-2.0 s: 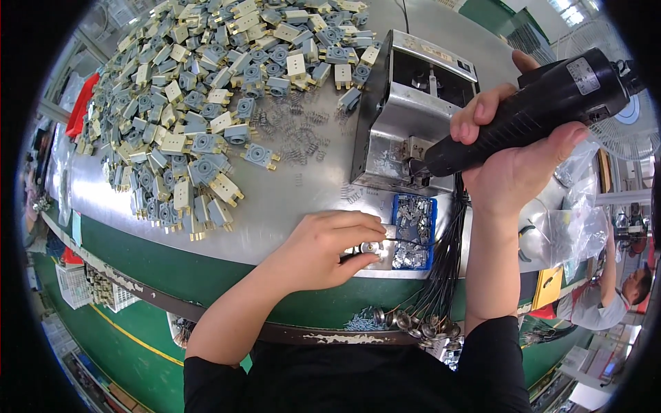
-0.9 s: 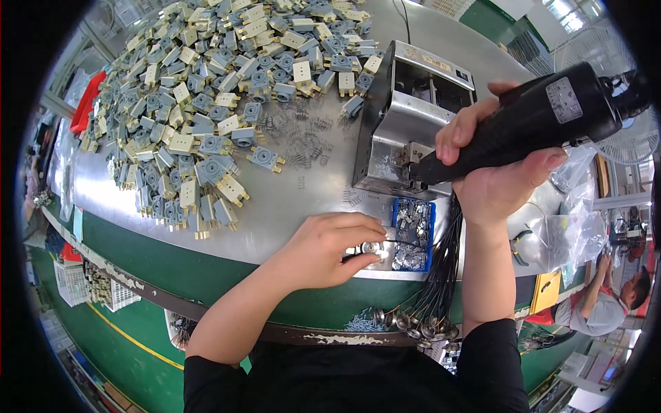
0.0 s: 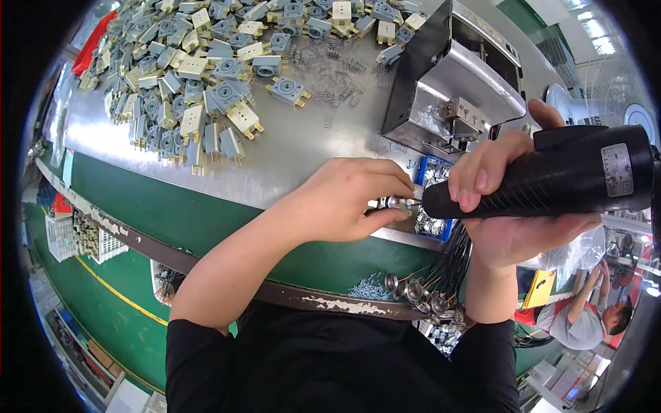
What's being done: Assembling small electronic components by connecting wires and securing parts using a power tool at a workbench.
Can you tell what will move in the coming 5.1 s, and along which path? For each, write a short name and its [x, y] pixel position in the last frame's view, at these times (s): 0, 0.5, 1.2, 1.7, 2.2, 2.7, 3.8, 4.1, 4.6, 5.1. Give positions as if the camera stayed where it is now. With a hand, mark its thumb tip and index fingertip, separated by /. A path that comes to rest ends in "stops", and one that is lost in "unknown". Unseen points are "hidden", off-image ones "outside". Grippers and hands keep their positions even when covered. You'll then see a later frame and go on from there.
black electric screwdriver: [545, 180] [548, 203] [550, 196] [568, 125] [563, 116] [562, 165] [535, 189] [532, 194] [534, 122] [525, 115]
thermostat assembly with metal cap and wire: [389, 203] [390, 203] [389, 201] [392, 203] [392, 203] [394, 203] [387, 204] [385, 203] [401, 212] [400, 226]
left hand: [395, 215]/[405, 197] [395, 216]/[408, 195] [393, 214]/[407, 194] [393, 218]/[404, 196] [392, 219]/[405, 196] [394, 219]/[406, 194] [402, 220]/[401, 194] [400, 220]/[400, 193] [399, 222]/[409, 203] [394, 233]/[402, 216]
right hand: [612, 232]/[517, 82] [592, 275]/[524, 117] [610, 275]/[559, 96] [639, 173]/[577, 66] [635, 150]/[560, 53] [652, 232]/[559, 52] [564, 291]/[481, 109] [562, 297]/[478, 119] [607, 174]/[519, 58] [432, 241]/[439, 197]

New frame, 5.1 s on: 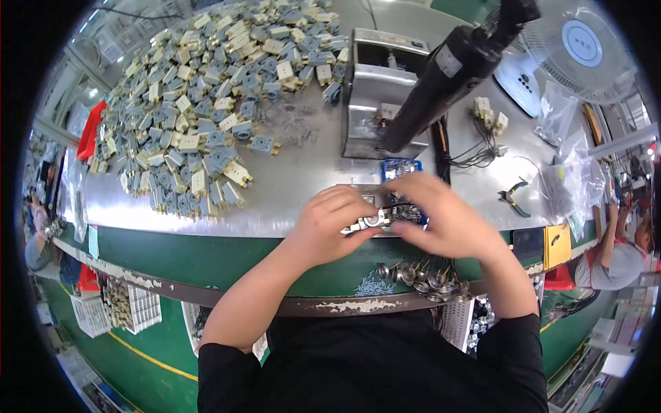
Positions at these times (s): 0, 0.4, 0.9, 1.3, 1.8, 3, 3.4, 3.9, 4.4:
thermostat assembly with metal cap and wire: [370, 220] [374, 211] [524, 97] [490, 99] [494, 107] stops
metal sensor disc with black wire: hidden hidden hidden hidden hidden [438, 255] [446, 266] [378, 235] [327, 211]
left hand: [374, 230]/[372, 213] [372, 219]/[364, 196] [395, 299]/[404, 266] [393, 297]/[397, 280] [396, 289]/[401, 274] [443, 271]/[446, 244] [441, 283]/[461, 252] [395, 233]/[402, 215] [328, 196]/[335, 191]
right hand: [401, 225]/[393, 187] [383, 221]/[390, 201] [515, 107]/[505, 105] [492, 112]/[495, 122] [449, 192]/[457, 204] [441, 228]/[444, 216] [444, 210]/[442, 205] [440, 221]/[451, 187] [372, 219]/[374, 211]

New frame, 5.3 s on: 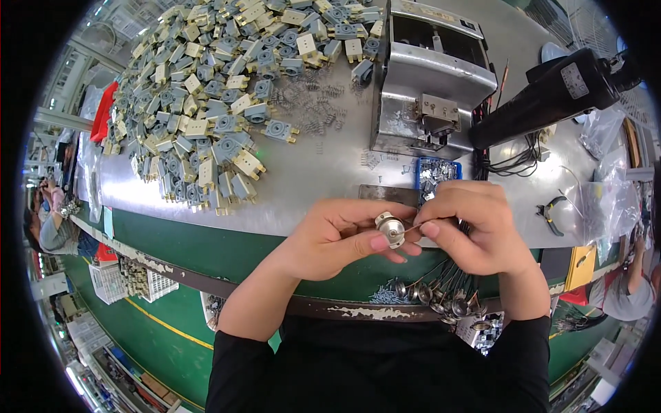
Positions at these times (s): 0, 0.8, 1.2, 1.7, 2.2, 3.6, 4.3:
metal sensor disc with black wire: [390, 230] [392, 237] [380, 221] [384, 218] [396, 232] [445, 216] [396, 242]
cream and grey switch housing: [248, 164] [248, 164] [248, 164] [248, 164] [248, 164] [250, 167] [299, 193]
left hand: [388, 235]/[409, 210] [394, 247]/[381, 233] [369, 222]/[376, 211] [384, 227]/[387, 204] [395, 233]/[394, 218] [261, 183]/[252, 157] [305, 217]/[297, 180]
right hand: [423, 228]/[422, 223] [408, 235]/[421, 235] [409, 230]/[407, 217] [416, 235]/[406, 212] [418, 244]/[405, 223] [454, 216]/[445, 193] [451, 221]/[449, 213]

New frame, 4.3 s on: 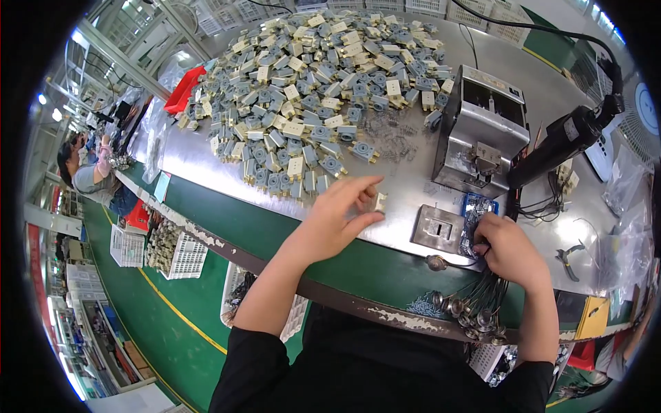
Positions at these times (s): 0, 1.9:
metal sensor disc with black wire: [437, 262] [486, 260]
cream and grey switch housing: [373, 200] [439, 230]
left hand: [374, 220]/[376, 189] [411, 200]/[406, 185]

